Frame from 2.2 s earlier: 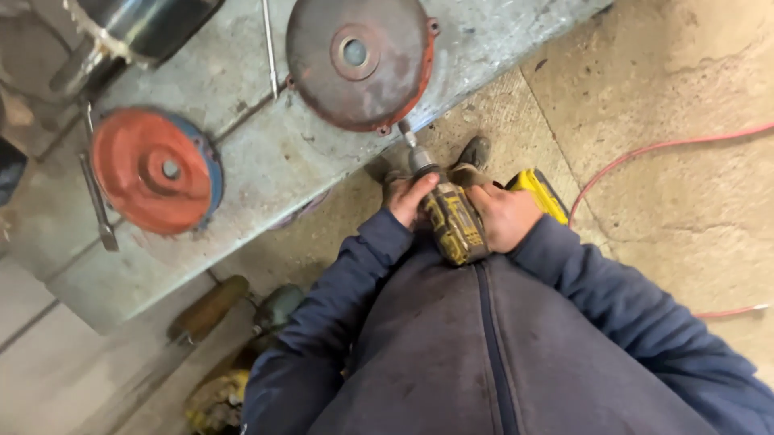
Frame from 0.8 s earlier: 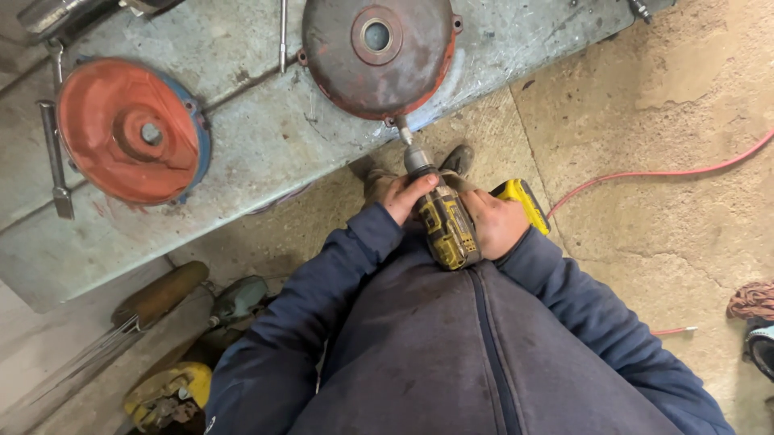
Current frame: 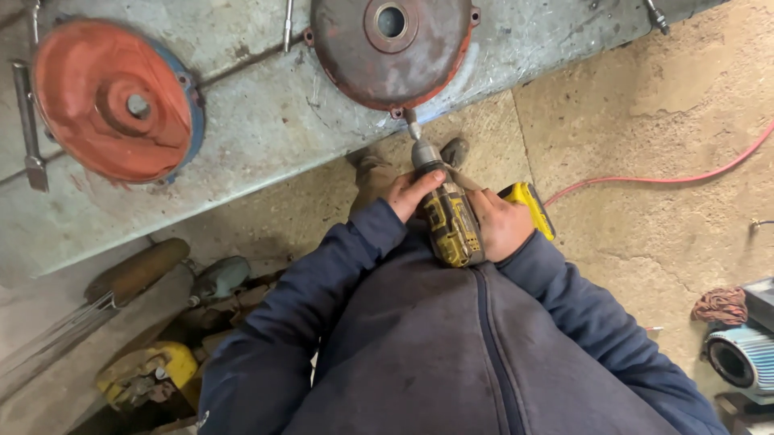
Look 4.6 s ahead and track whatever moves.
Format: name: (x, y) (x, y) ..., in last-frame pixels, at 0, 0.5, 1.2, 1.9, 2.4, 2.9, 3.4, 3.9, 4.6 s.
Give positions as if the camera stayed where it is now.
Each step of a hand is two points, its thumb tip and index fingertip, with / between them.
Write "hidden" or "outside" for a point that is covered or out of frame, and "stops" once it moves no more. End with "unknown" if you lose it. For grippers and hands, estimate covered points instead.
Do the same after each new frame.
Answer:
yellow and black cordless drill: (450, 220) (448, 219) (453, 217) (460, 219) (461, 197) (466, 156) (490, 146) (500, 204) (472, 229)
left hand: (437, 173)/(447, 177) (434, 171)/(445, 177) (439, 168)/(452, 178) (445, 168)/(456, 176) (435, 146)/(454, 157) (424, 136)/(494, 175) (448, 121)/(487, 159) (481, 156)/(506, 194) (475, 190)/(477, 195)
right hand: (474, 218)/(467, 192) (465, 219)/(464, 199) (463, 224)/(472, 201) (462, 224)/(479, 210) (466, 212)/(480, 186) (464, 187)/(468, 157) (486, 190)/(466, 150) (489, 221)/(489, 189) (485, 215)/(486, 219)

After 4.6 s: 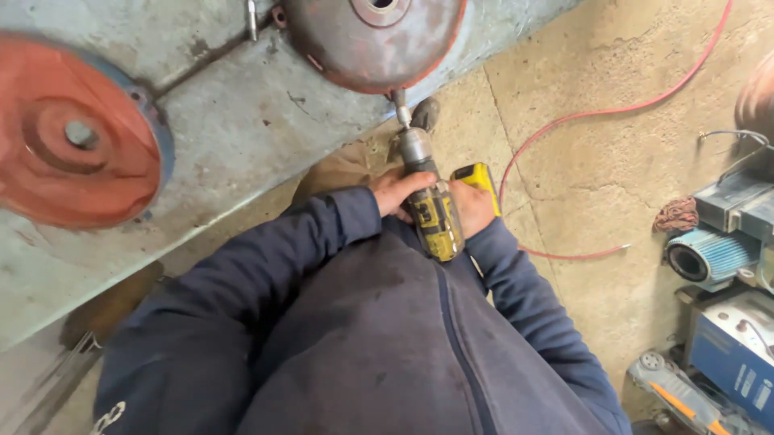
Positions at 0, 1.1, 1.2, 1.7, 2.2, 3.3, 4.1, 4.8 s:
yellow and black cordless drill: (434, 215) (481, 133) (475, 126) (463, 164) (446, 208) (423, 198) stops
left hand: (429, 177)/(434, 179) (420, 108)/(483, 124) (418, 106)/(482, 119) (420, 117)/(474, 130) (429, 148)/(449, 168) (408, 144)/(428, 167) (419, 152)/(425, 174) (420, 151)/(426, 178)
right hand: (446, 197)/(448, 201) (524, 134)/(482, 95) (510, 133)/(477, 90) (475, 195)/(464, 150) (450, 223)/(461, 200) (431, 213)/(444, 193) (439, 220)/(452, 206) (443, 217)/(456, 206)

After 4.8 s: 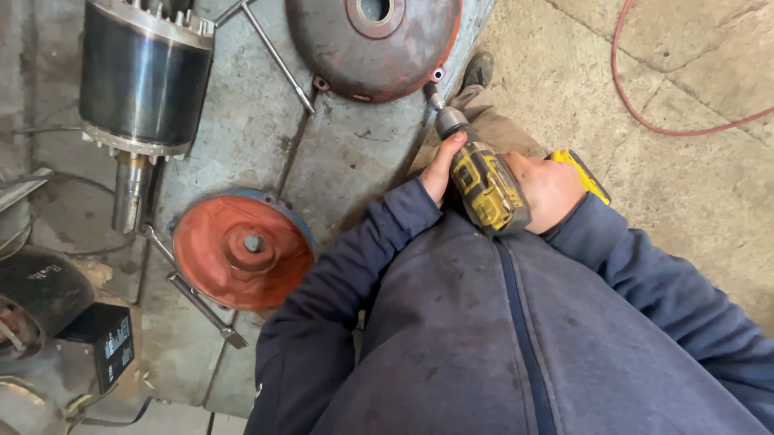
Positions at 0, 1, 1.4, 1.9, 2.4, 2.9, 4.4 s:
left hand: (459, 135)/(486, 150) (455, 133)/(482, 145) (452, 134)/(477, 146) (452, 129)/(481, 141) (440, 133)/(470, 142) (441, 146)/(474, 143) (439, 156)/(473, 152)
right hand: (497, 196)/(508, 177) (494, 196)/(507, 179) (494, 196)/(506, 176) (496, 191)/(507, 170) (490, 193)/(488, 159) (503, 193)/(504, 166) (505, 198)/(505, 174)

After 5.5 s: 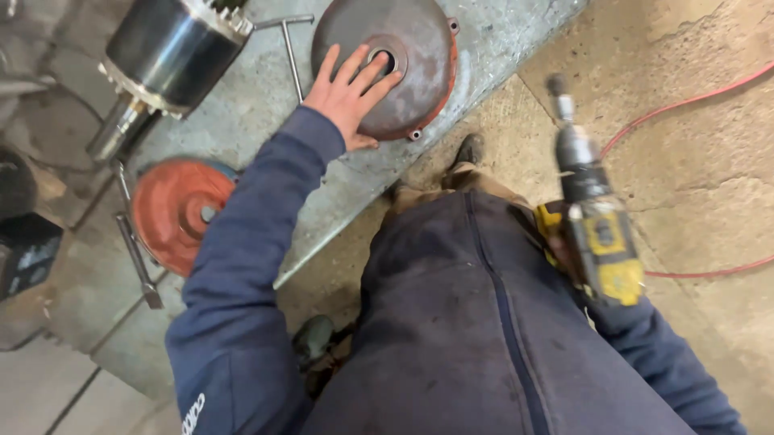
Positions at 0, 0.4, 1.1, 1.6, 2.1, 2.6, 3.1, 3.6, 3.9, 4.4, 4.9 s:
yellow and black cordless drill: (597, 230) (607, 251) (496, 238) (475, 233) (472, 235) (475, 239) (475, 235) (472, 240) stops
grey-brown round motor end cover: (382, 64) (383, 64) (353, 91) stops
left hand: (373, 144)/(398, 72) (384, 143)/(414, 85) (431, 197)/(413, 183) (449, 182)/(453, 177) (446, 186)/(449, 183) (457, 189)/(465, 186) (460, 179)/(467, 184) (460, 185)/(466, 191) (453, 187)/(464, 201) (446, 190)/(456, 200) (448, 194)/(455, 201)
right hand: (535, 231)/(546, 212) (531, 244)/(545, 224) (497, 245)/(490, 211) (479, 238)/(483, 220) (478, 232)/(484, 219) (487, 238)/(489, 222) (498, 238)/(496, 216) (497, 244)/(494, 224) stops

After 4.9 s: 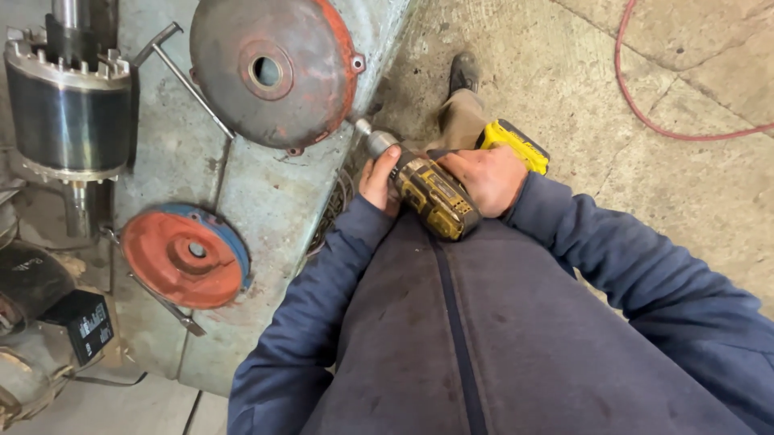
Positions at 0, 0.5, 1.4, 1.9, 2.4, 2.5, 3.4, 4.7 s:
yellow and black cordless drill: (433, 196) (439, 192) (442, 183) (443, 189) (442, 190) (442, 189) (440, 179) (421, 185)
left hand: (393, 151)/(410, 151) (399, 144)/(410, 142) (405, 130)/(413, 125) (403, 141)/(414, 136) (395, 148)/(407, 144) (395, 147)/(408, 145) (395, 132)/(404, 123) (370, 146)/(385, 129)
right hand: (452, 189)/(444, 169) (457, 187)/(451, 167) (458, 176)/(449, 153) (454, 188)/(451, 163) (454, 190)/(452, 165) (453, 190)/(448, 162) (454, 176)/(446, 155) (424, 181)/(410, 157)

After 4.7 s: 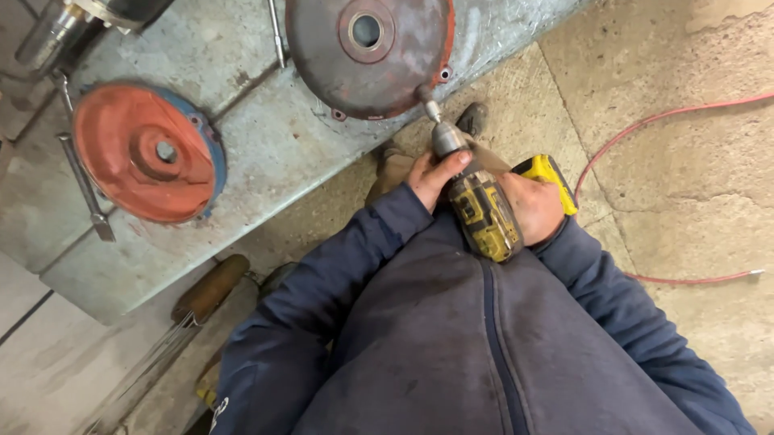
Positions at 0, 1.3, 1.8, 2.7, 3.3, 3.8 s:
yellow and black cordless drill: (481, 211) (501, 205) (504, 199) (489, 191) (497, 206) (478, 204)
left hand: (460, 156)/(468, 150) (476, 149)/(487, 152) (472, 144)/(486, 141) (459, 137)/(480, 140) (480, 147)/(490, 145) (458, 149)/(469, 150)
right hand: (487, 209)/(489, 185) (497, 207)/(497, 185) (498, 200)/(500, 180) (488, 196)/(493, 172) (494, 198)/(496, 186) (482, 201)/(479, 167)

